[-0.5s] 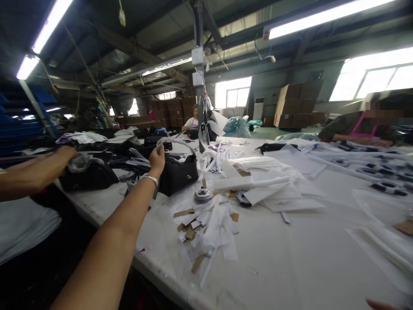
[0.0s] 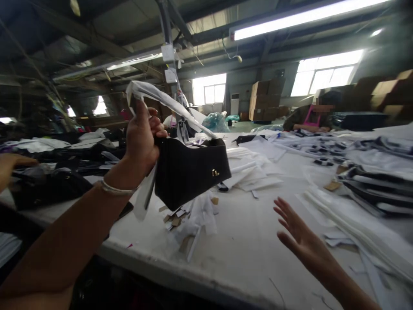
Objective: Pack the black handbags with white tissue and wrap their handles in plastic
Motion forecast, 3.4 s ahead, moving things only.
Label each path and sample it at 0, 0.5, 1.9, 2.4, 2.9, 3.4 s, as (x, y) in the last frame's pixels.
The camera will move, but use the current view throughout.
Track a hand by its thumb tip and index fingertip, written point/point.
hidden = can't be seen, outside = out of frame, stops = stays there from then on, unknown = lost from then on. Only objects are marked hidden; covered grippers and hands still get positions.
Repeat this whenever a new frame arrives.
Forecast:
black handbag with gold clasp: (190, 171) (285, 269) (266, 240) (264, 244) stops
left hand: (139, 101)/(154, 115) (226, 179)/(230, 189) (273, 284)/(273, 249) (265, 291)/(277, 271) (265, 287)/(276, 271) (261, 284)/(275, 269)
right hand: (280, 229)/(281, 201) (357, 275)/(342, 253) (289, 285)/(277, 245) (292, 292)/(274, 255) (284, 265)/(273, 244) (261, 244)/(273, 263)

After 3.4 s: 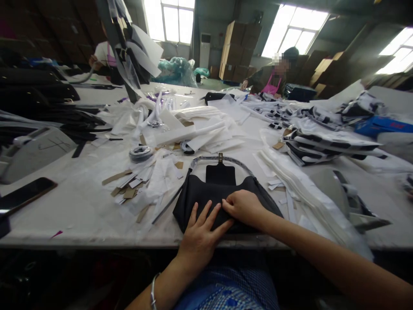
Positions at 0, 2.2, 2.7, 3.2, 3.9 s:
black handbag with gold clasp: (225, 200) (222, 190) (222, 190) (229, 205) (222, 196)
white tissue sheet: hidden (196, 120) (192, 118) (195, 113) (229, 195)
right hand: (223, 200)/(232, 213) (217, 127)/(206, 118) (193, 121)/(193, 118) (220, 107)/(218, 100) (234, 231)/(226, 200)

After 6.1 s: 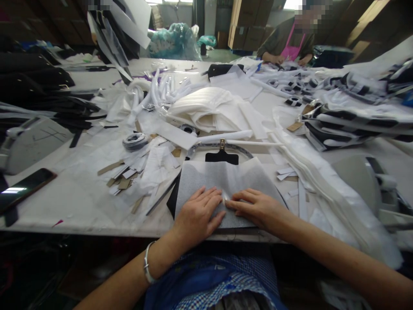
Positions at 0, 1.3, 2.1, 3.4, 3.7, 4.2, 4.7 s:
black handbag with gold clasp: (223, 189) (223, 200) (223, 191) (222, 199) (222, 198) (223, 191) (224, 188)
white tissue sheet: (223, 185) (227, 177) (223, 154) (228, 172) (231, 186) (237, 197) (229, 205)
left hand: (223, 213)/(224, 200) (217, 209)/(220, 195) (214, 172)/(210, 169) (226, 210)/(228, 183) (225, 213)/(227, 185) (226, 215)/(227, 189) (227, 215)/(226, 190)
right hand: (237, 211)/(226, 205) (241, 213)/(233, 196) (241, 173)/(236, 172) (237, 203)/(228, 183) (235, 207)/(229, 183) (221, 153)/(222, 142) (236, 198)/(222, 194)

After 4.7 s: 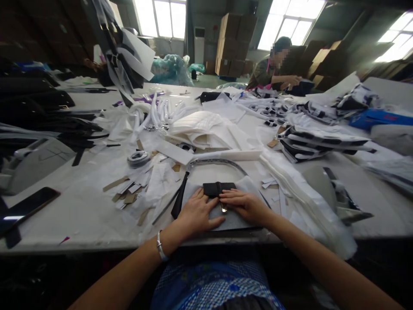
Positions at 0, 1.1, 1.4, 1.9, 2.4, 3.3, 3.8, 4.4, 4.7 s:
white rectangular foam pad: (240, 156) (240, 156) (240, 156) (240, 156) (240, 156) (217, 206) (220, 205) (226, 209) (228, 209)
left hand: (224, 219)/(222, 198) (224, 234)/(231, 223) (223, 238)/(231, 224) (218, 239)/(231, 223) (218, 237)/(231, 221) (217, 237)/(229, 221) (231, 231)/(235, 213) (220, 228)/(230, 211) (220, 227)/(230, 210)
right hand: (231, 204)/(219, 201) (225, 208)/(220, 210) (223, 210)/(224, 212) (223, 209)/(222, 213) (235, 162)/(232, 158) (242, 217)/(224, 210) (239, 220)/(224, 210) (223, 161)/(217, 160) (212, 158)/(213, 155)

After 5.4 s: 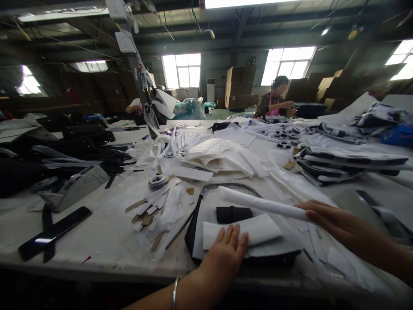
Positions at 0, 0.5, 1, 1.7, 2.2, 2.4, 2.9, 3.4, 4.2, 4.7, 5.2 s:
black handbag with gold clasp: (236, 224) (240, 226) (239, 227) (238, 225) (239, 225) (239, 225) (237, 222) (237, 222) (237, 217) (231, 213) (234, 214)
white rectangular foam pad: (242, 232) (250, 232) (244, 235) (243, 235) (245, 236) (245, 237) (239, 231) (239, 230) (237, 222) (231, 214) (232, 218)
long folded white tissue strip: (261, 203) (268, 277) (264, 274) (192, 262) stops
thin white tissue strip: hidden hidden hidden hidden hidden hidden hidden (338, 215) (301, 214) (274, 229) hidden
left hand: (238, 247)/(245, 234) (235, 250)/(250, 232) (234, 255)/(247, 236) (252, 257)/(260, 239) (251, 255)/(263, 241) (252, 256)/(262, 240) (249, 255)/(256, 231) (237, 244)/(254, 226) (235, 235)/(247, 213) (232, 228)/(241, 206) (237, 232)/(248, 216)
right hand: (306, 213)/(290, 206) (284, 288)/(273, 272) (282, 271)/(269, 255) (275, 255)/(264, 239) (301, 285)/(290, 277) (294, 286)/(286, 273) (291, 277)/(293, 273) (365, 243)/(353, 227) (325, 235)/(315, 233) (270, 244)/(263, 233) (257, 239)/(250, 235)

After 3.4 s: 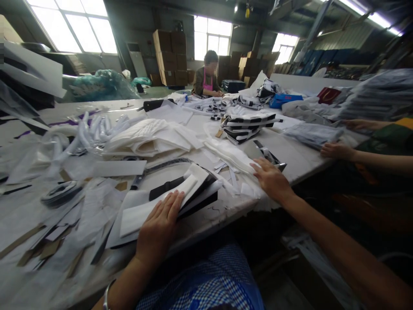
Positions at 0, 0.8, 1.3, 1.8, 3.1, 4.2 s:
black handbag with gold clasp: (168, 198) (166, 193) (159, 192) (165, 192) (167, 201) (164, 202)
white rectangular foam pad: (159, 206) (156, 199) (151, 195) (159, 198) (170, 210) (168, 209)
thin white tissue strip: (242, 161) (220, 170) (205, 188) hidden (169, 160) (198, 237)
left hand: (173, 217)/(183, 194) (169, 210)/(173, 186) (165, 205)/(167, 182) (171, 206)/(178, 188) (184, 215)/(189, 203) (185, 221)/(193, 204)
right hand: (254, 173)/(249, 166) (234, 178)/(230, 179) (202, 202)/(198, 196) (193, 203)/(188, 203) (165, 172)/(171, 170) (201, 220)/(191, 212)

